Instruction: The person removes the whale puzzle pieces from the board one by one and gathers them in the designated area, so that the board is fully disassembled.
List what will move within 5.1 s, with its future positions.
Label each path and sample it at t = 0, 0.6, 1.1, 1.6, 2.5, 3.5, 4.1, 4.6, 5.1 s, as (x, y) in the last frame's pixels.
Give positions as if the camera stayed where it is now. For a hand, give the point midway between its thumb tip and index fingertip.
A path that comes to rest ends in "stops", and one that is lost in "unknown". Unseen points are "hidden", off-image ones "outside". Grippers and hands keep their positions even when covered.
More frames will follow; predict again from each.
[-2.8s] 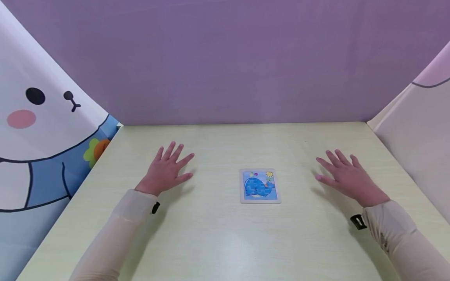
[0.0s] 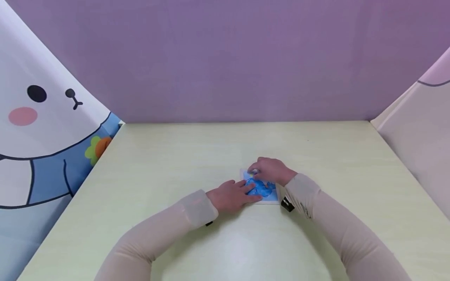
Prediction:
right hand: (250, 176) (246, 175) (246, 175) (252, 173) (269, 174) (269, 174) (268, 173) stops

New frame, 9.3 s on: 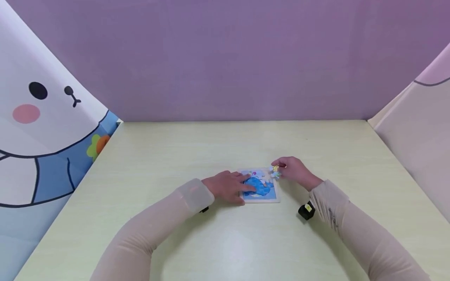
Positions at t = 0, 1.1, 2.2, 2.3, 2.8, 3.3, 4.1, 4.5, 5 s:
light blue puzzle piece with yellow sun: hidden (299, 168) (325, 170) (326, 171) (332, 164) (337, 161) stops

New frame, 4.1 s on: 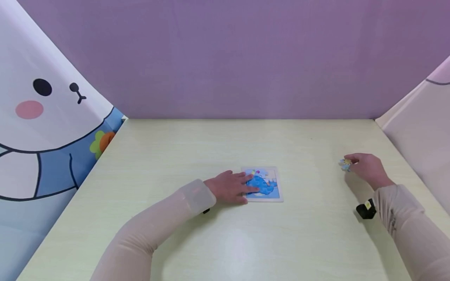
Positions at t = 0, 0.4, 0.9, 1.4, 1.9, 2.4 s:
right hand: (348, 162) (349, 163) (349, 164) (346, 163) (323, 155) unknown

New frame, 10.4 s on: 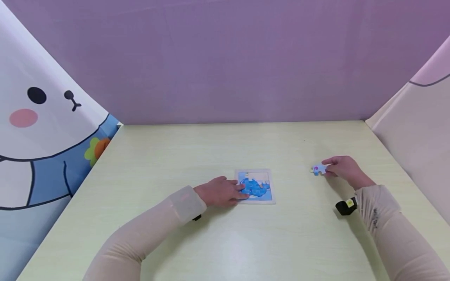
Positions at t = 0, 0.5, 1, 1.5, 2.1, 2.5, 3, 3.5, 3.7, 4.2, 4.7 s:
right hand: (324, 166) (324, 168) (324, 163) (317, 156) (296, 163) (279, 170) (267, 172) (256, 176) (253, 176) (249, 180) (248, 180)

